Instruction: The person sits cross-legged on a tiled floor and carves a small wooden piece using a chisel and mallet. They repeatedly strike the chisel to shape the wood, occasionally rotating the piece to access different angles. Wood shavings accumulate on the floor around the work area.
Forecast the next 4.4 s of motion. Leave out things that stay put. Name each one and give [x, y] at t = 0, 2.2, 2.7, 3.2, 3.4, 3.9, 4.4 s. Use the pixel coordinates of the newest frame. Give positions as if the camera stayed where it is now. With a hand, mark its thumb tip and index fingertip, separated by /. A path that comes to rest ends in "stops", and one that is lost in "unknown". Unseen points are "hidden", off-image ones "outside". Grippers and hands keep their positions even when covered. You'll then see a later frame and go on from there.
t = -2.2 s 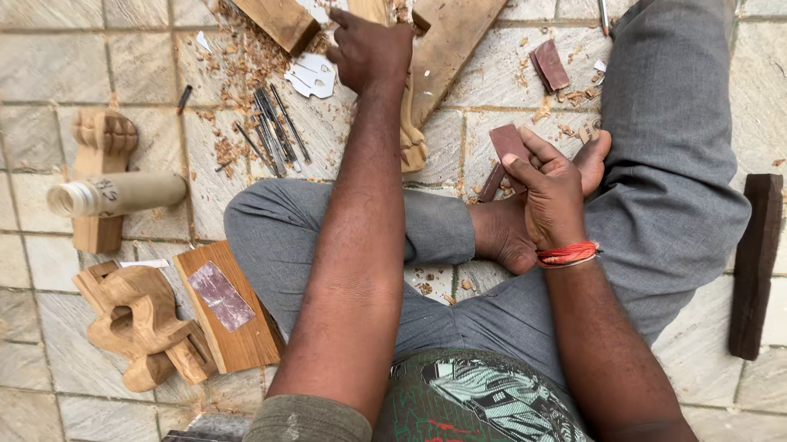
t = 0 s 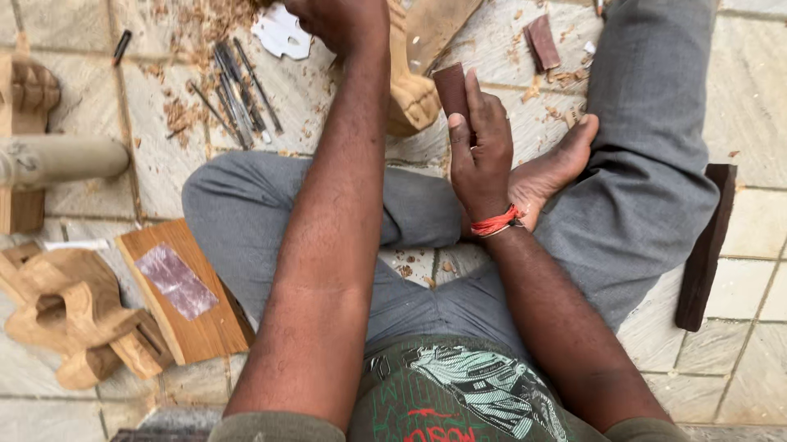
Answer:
carved wooden lion-paw leg: [398, 49] hidden hidden hidden [373, 46] [371, 35] [379, 39]
folded maroon sandpaper piece: [451, 92] [495, 65] [440, 106] [439, 79] [456, 106] [454, 85] [457, 91]
right hand: [451, 118]/[467, 74] [482, 85]/[489, 51] [439, 109]/[449, 71] [441, 115]/[438, 86] [445, 113]/[438, 83] [449, 109]/[452, 80] [447, 111]/[451, 84]

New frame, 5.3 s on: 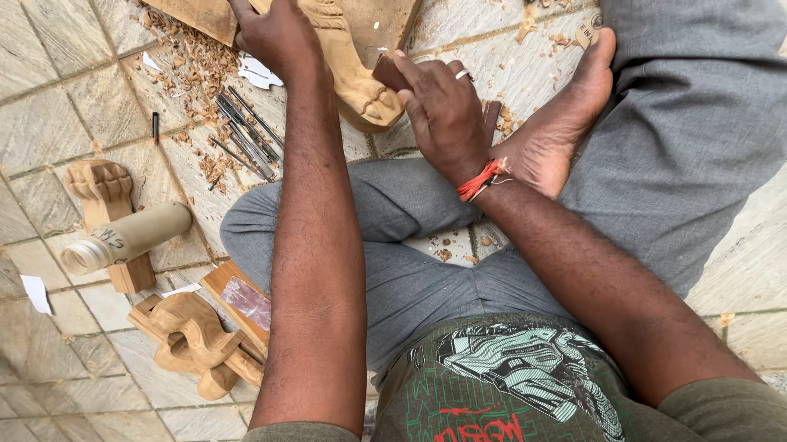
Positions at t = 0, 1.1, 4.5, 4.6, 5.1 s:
folded maroon sandpaper piece: [390, 71] [374, 74] [370, 99] [362, 73] [372, 111]
left hand: outside outside/[263, 13] outside stops
right hand: [408, 92]/[407, 49] [397, 102]/[374, 82] [375, 118]/[362, 88] [369, 111]/[357, 84] [388, 110]/[347, 90]

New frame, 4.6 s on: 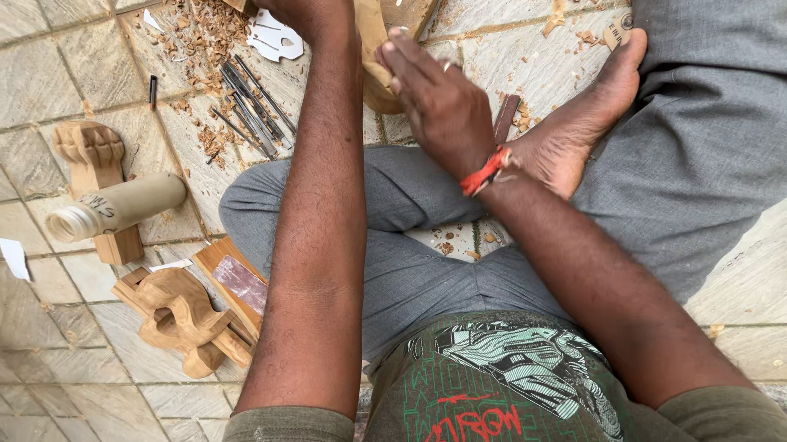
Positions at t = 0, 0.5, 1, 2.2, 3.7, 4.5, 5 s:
carved wooden lion-paw leg: [369, 22] [371, 23] [361, 14] [354, 20] stops
folded maroon sandpaper piece: [396, 55] [403, 98] [380, 56] [451, 89] [456, 95] [443, 81] [430, 70]
right hand: [398, 97]/[389, 66] [419, 97]/[379, 73] [404, 94]/[372, 67] [451, 120]/[423, 79] [457, 131]/[436, 85] [449, 109]/[420, 63] [433, 107]/[422, 60]

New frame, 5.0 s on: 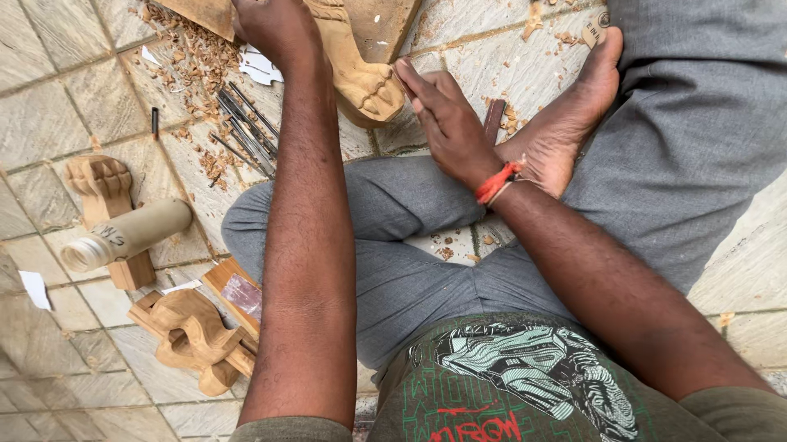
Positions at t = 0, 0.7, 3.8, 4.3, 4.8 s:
carved wooden lion-paw leg: [336, 37] [339, 41] hidden [333, 35] [330, 120]
folded maroon sandpaper piece: [409, 81] [416, 106] [393, 84] [401, 93] [449, 104]
right hand: [416, 116]/[401, 72] [416, 115]/[412, 71] [408, 110]/[377, 72] [410, 104]/[397, 76] [454, 104]/[459, 81]

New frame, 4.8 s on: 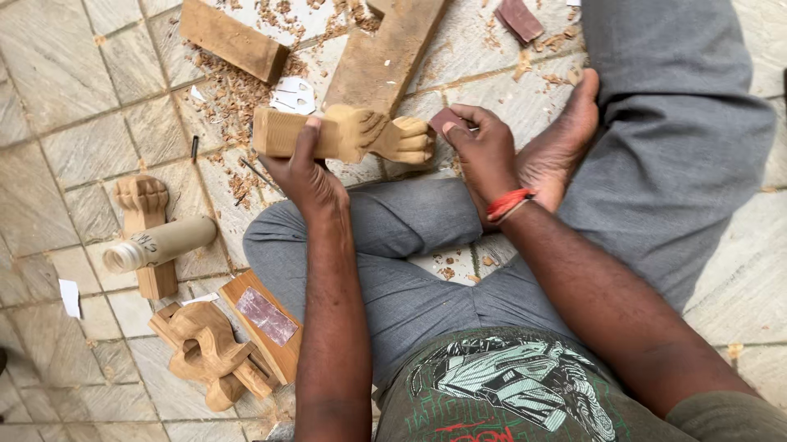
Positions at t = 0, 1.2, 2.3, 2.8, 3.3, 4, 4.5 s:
carved wooden lion-paw leg: [343, 134] [351, 159] [345, 153] [351, 163] [349, 164] [349, 180] [360, 175]
folded maroon sandpaper piece: [445, 123] [441, 134] [430, 108] [436, 122] [433, 127] [434, 121] [418, 133]
left hand: [309, 125]/[266, 120] [321, 156]/[279, 162] [318, 157]/[279, 167] [320, 161]/[280, 169] [325, 166]/[280, 176] [324, 193]/[274, 182] [336, 188]/[315, 180]
right hand: [449, 122]/[454, 104] [443, 133]/[448, 115] [442, 124]/[451, 105] [438, 122]/[445, 108] [433, 124]/[438, 117] [438, 126]/[440, 101] [415, 133]/[415, 123]

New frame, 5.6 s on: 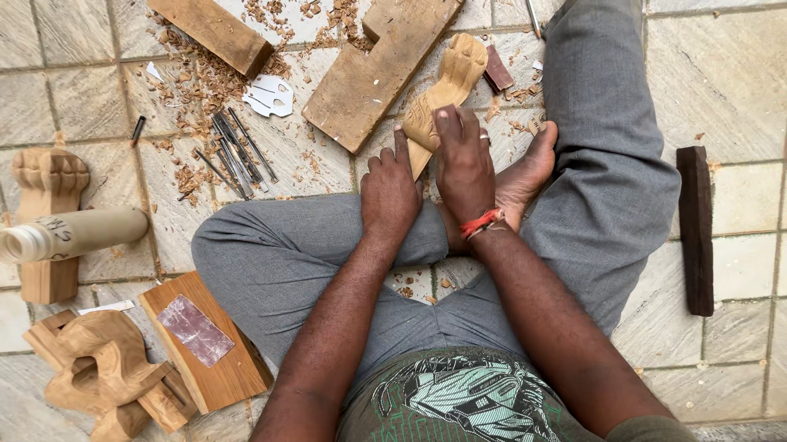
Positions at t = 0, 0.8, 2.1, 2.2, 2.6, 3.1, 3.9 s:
carved wooden lion-paw leg: [430, 110] [421, 96] [435, 103] [440, 102] [437, 98] [432, 94] [431, 113]
folded maroon sandpaper piece: [443, 119] [430, 105] [446, 105] [451, 124] [449, 124] [445, 94] [440, 98]
right hand: [445, 137]/[441, 105] [439, 136]/[425, 111] [449, 124]/[435, 99] [450, 130]/[436, 101] [458, 129]/[442, 102] [457, 133]/[442, 104] [453, 121]/[435, 94]

